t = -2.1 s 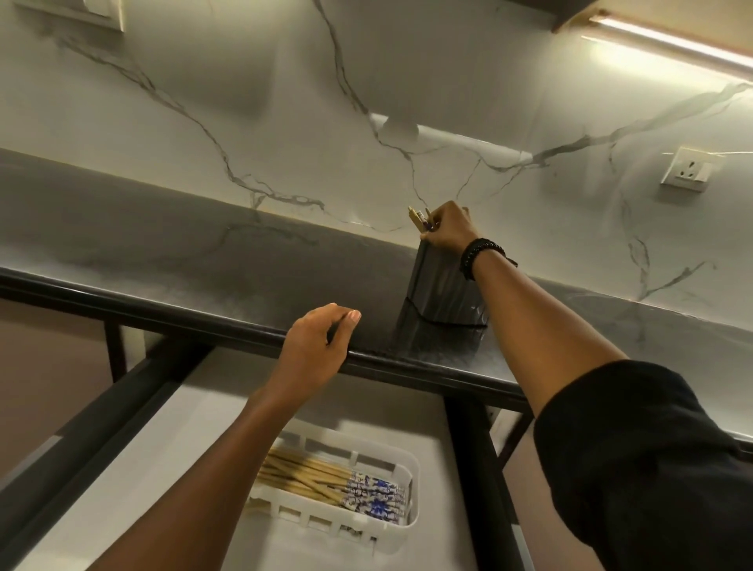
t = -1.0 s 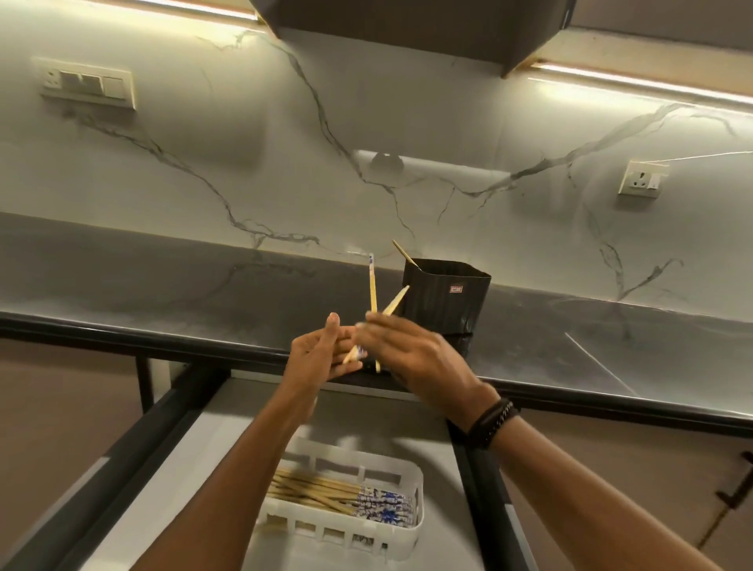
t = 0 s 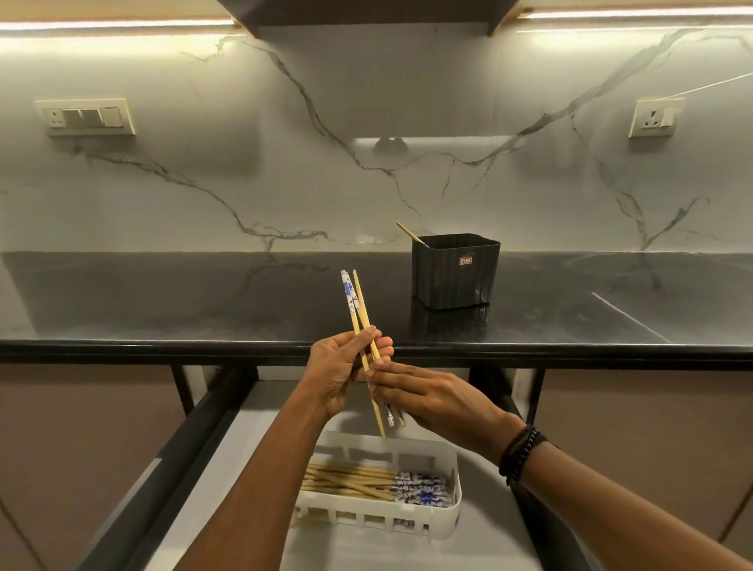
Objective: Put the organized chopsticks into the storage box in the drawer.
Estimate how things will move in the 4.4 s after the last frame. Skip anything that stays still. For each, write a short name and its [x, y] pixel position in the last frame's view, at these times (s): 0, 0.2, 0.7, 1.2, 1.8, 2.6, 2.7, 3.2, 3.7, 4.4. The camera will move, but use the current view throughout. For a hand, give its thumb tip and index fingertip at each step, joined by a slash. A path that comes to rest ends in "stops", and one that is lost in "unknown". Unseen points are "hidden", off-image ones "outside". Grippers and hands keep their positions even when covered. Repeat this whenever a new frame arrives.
bunch of wooden chopsticks with blue-white ends: [368, 351] [370, 357] [364, 354] [410, 325] [421, 359] [432, 380] [429, 407] [424, 419] [369, 340] [373, 355]
left hand: [372, 330]/[382, 335] [372, 334]/[386, 340] [371, 336]/[384, 344] [402, 334]/[408, 337] [424, 353]/[435, 373] [407, 325]/[427, 342] [412, 326]/[428, 332] [420, 338]/[424, 332] [321, 299]/[329, 293] [382, 315]/[397, 334]
right hand: [399, 410]/[371, 387] [400, 410]/[369, 385] [429, 328]/[427, 307] [470, 301]/[467, 290] [444, 328]/[440, 313] [430, 347]/[422, 345] [419, 369]/[414, 370] [407, 382]/[405, 387] [416, 372]/[407, 386] [437, 331]/[420, 341]

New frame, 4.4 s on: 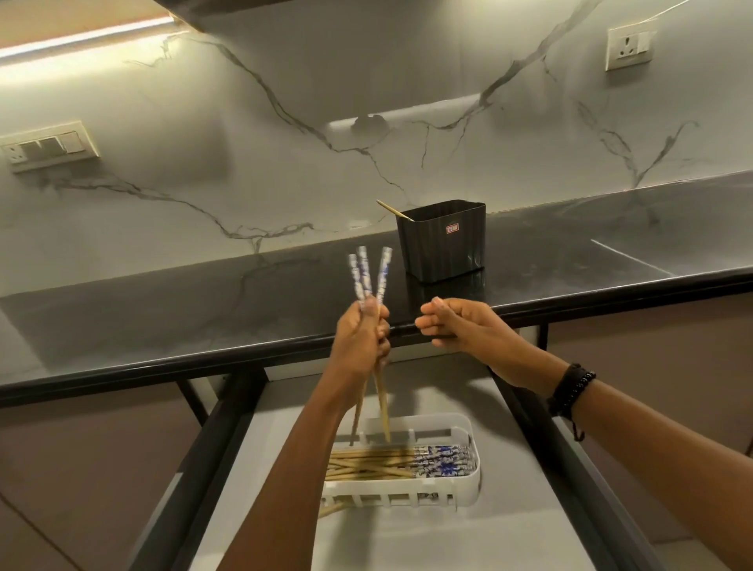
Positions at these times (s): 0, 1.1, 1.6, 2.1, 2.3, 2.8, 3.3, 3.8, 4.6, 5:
bunch of wooden chopsticks with blue-white ends: [371, 339] [406, 308] [381, 305] [373, 311] [367, 315] [372, 322] [381, 339] [380, 423] [389, 465] hidden
left hand: [373, 297]/[391, 314] [394, 304]/[406, 306] [360, 303]/[370, 301] [362, 304]/[371, 302] [363, 305]/[373, 304] [358, 306]/[368, 303] [313, 317]/[315, 318] [348, 388]/[348, 386] [373, 366]/[372, 366] [351, 311]/[355, 315]
right hand: [431, 304]/[416, 317] [457, 286]/[445, 281] [479, 262]/[430, 270] [455, 279]/[431, 275] [444, 293]/[427, 285] [432, 327]/[420, 316] [442, 341]/[430, 334] [433, 408]/[425, 406] [414, 395]/[409, 386] [408, 251]/[409, 241]

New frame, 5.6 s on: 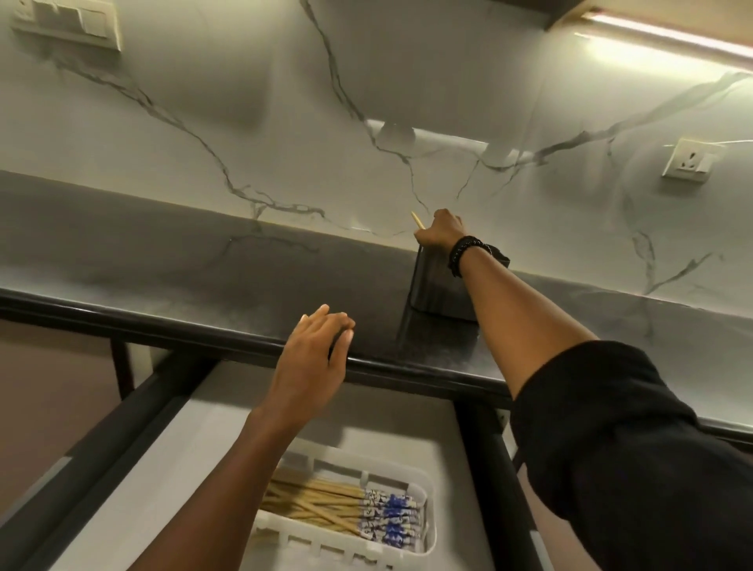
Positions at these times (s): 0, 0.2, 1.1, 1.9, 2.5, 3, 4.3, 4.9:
bunch of wooden chopsticks with blue-white ends: [420, 224] [417, 222] [439, 214] [351, 374] [359, 383] [396, 415] [389, 352] [367, 349]
left hand: [345, 333]/[351, 325] [348, 333]/[354, 326] [351, 334]/[357, 325] [354, 323]/[386, 343] [369, 348]/[381, 356] [411, 396]/[418, 412] [371, 345]/[379, 346] [367, 341]/[374, 338]
right hand: [421, 235]/[428, 232] [421, 236]/[423, 236] [416, 191]/[415, 190] [340, 432]/[317, 408] [419, 367]/[417, 329] [427, 363]/[416, 350] [495, 333]/[449, 316] [461, 357]/[450, 337]

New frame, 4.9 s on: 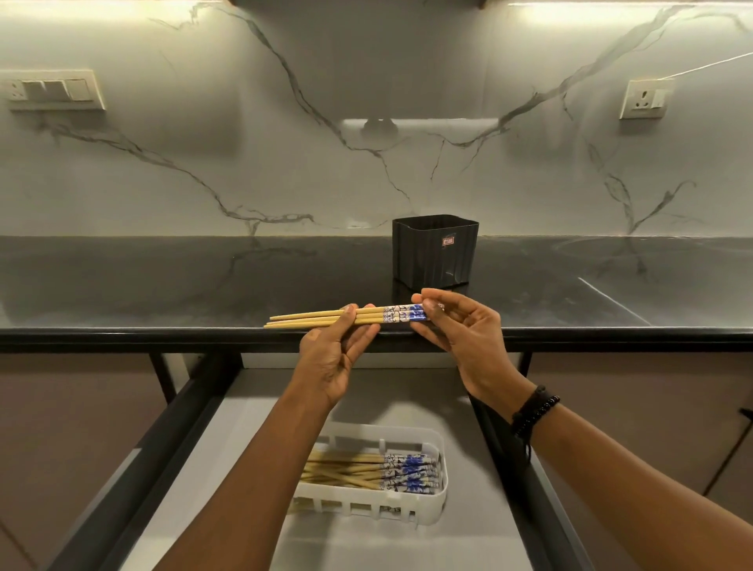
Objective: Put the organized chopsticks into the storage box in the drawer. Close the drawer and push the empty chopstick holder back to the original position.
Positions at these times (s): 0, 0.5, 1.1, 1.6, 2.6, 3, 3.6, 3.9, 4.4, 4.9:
bunch of wooden chopsticks with blue-white ends: [355, 317] [355, 319] [369, 344] [356, 445] [339, 487] [342, 488] [356, 478] [365, 477] hidden hidden
white slotted plastic basket: [359, 473] [359, 473] [359, 473] [359, 473] [359, 473] [359, 473] [366, 480] [362, 488] [362, 489] [358, 485]
left hand: [355, 311]/[362, 309] [351, 311]/[355, 308] [298, 324]/[298, 333] [306, 363]/[298, 368] [251, 550]/[329, 427] [259, 561]/[333, 433] [313, 518]/[334, 423] [326, 460]/[295, 407] [283, 447]/[274, 464] [269, 457]/[267, 460]
right hand: [431, 307]/[421, 294] [415, 330]/[407, 315] [429, 349]/[421, 341] [408, 433]/[403, 429] [387, 500]/[376, 477] [385, 501]/[376, 477] [391, 485]/[384, 469] [448, 429]/[470, 450] [463, 462]/[463, 474] [454, 448]/[458, 479]

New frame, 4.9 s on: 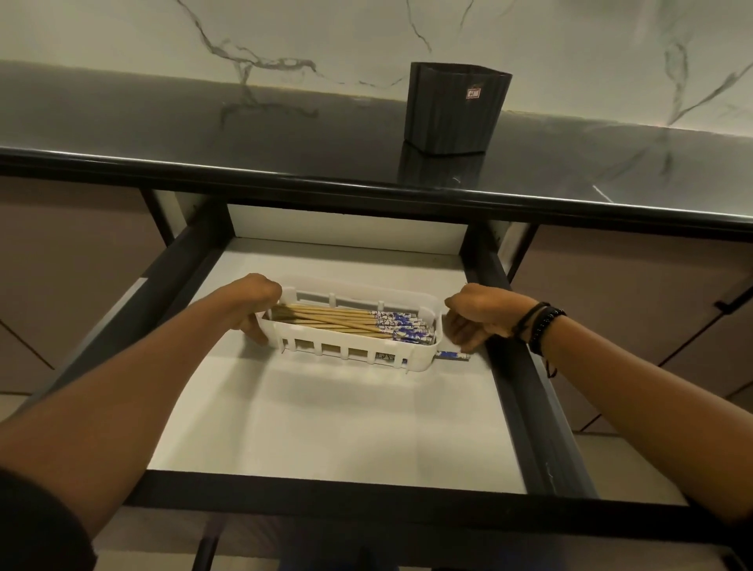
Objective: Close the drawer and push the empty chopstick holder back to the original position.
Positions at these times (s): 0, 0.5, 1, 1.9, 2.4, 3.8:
white slotted plastic basket: [354, 327] [356, 311] [360, 274] [368, 269] hidden hidden
kitchen drawer with white interior and black handle: [341, 367] [341, 367] [341, 367] [333, 321] [349, 257] [349, 257]
left hand: [272, 300]/[270, 302] [280, 285]/[276, 290] [303, 242]/[286, 257] [355, 329]/[379, 210] [365, 214]/[385, 172] [442, 57]/[437, 73]
right hand: [447, 305]/[445, 332] [435, 280]/[429, 298] [422, 249]/[429, 262] [406, 330]/[384, 246] [405, 222]/[413, 177] [509, 54]/[505, 76]

